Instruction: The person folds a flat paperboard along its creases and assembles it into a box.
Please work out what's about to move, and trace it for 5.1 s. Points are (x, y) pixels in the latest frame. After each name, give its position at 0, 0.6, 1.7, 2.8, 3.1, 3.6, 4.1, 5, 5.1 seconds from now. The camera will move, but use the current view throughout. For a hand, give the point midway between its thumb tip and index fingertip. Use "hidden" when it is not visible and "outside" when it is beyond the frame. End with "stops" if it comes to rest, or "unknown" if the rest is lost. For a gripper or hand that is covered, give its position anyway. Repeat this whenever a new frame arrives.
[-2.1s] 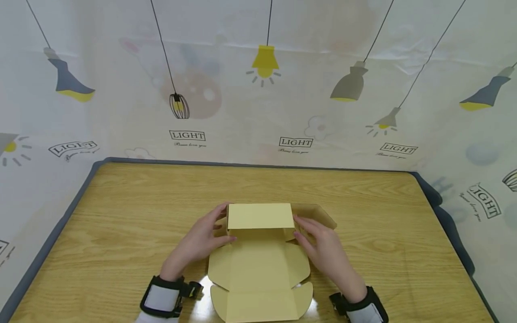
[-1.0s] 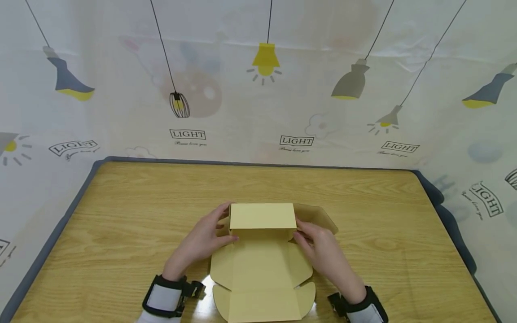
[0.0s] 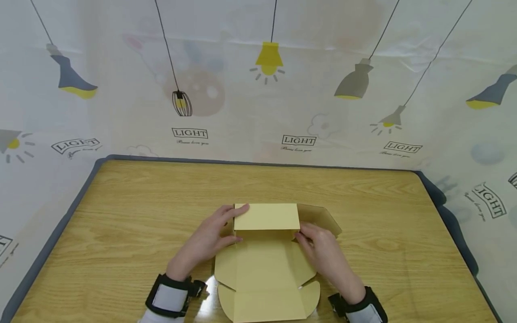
right hand: (292, 228) (296, 224) (317, 214) (307, 233) (307, 239) (307, 239) (308, 241) (307, 240) (309, 235)

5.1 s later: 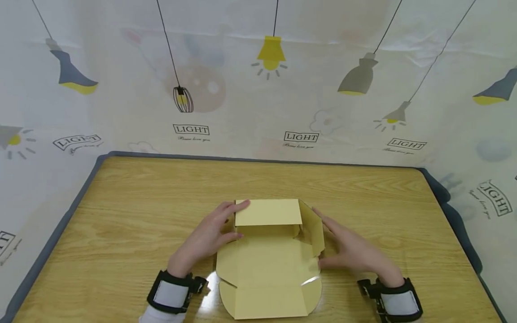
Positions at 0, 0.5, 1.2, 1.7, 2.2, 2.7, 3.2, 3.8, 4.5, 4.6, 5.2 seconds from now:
right hand: (311, 232) (310, 223) (303, 223) (298, 224) (290, 224) (286, 223) (285, 220) (287, 218) (295, 216) stops

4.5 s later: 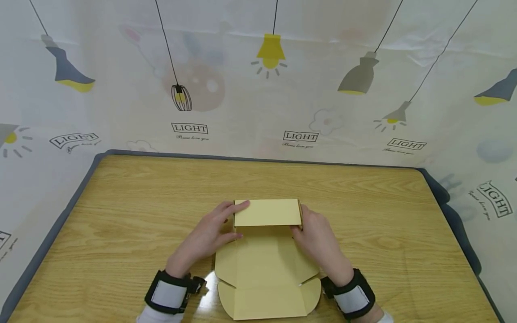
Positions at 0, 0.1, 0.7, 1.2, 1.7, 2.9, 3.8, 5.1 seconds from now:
left hand: (246, 216) (246, 216) (249, 217) (249, 219) (249, 218) (250, 219) (258, 218) (249, 219)
right hand: (294, 216) (294, 215) (296, 214) (292, 218) (292, 221) (294, 220) (310, 232) (302, 212)

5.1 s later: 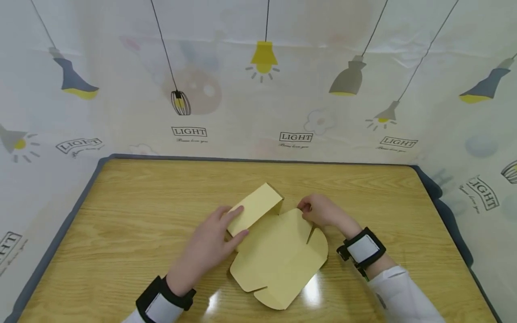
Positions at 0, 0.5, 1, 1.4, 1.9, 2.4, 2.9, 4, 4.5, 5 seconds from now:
yellow paperboard box: (272, 242) (275, 244) (276, 245) (274, 243) (273, 238) (273, 237) (273, 237) (270, 229) stops
left hand: (247, 217) (246, 212) (251, 205) (248, 209) (242, 219) (237, 201) (243, 195) (240, 220) (236, 217) (226, 204)
right hand: (299, 210) (312, 198) (325, 241) (321, 233) (309, 206) (313, 212) (318, 249) (304, 197) (303, 191) (312, 217)

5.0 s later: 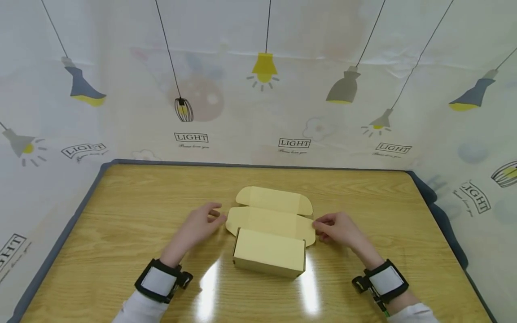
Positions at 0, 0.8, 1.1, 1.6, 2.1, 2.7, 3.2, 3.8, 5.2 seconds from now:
yellow paperboard box: (271, 233) (269, 230) (269, 227) (269, 222) (268, 217) (264, 219) stops
left hand: (226, 207) (233, 207) (233, 200) (231, 194) (228, 198) (227, 199) (225, 198) (230, 199) (237, 202)
right hand: (311, 221) (302, 218) (304, 209) (309, 201) (305, 199) (301, 202) (307, 202) (302, 205) (294, 207)

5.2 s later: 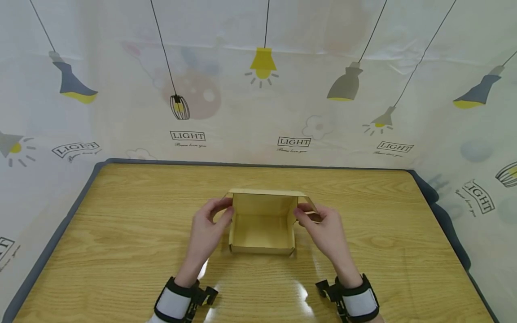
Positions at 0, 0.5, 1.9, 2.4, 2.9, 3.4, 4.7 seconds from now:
left hand: (235, 203) (237, 207) (249, 201) (249, 207) (251, 213) (253, 217) (257, 226)
right hand: (294, 208) (293, 209) (288, 199) (284, 205) (282, 213) (280, 219) (281, 224)

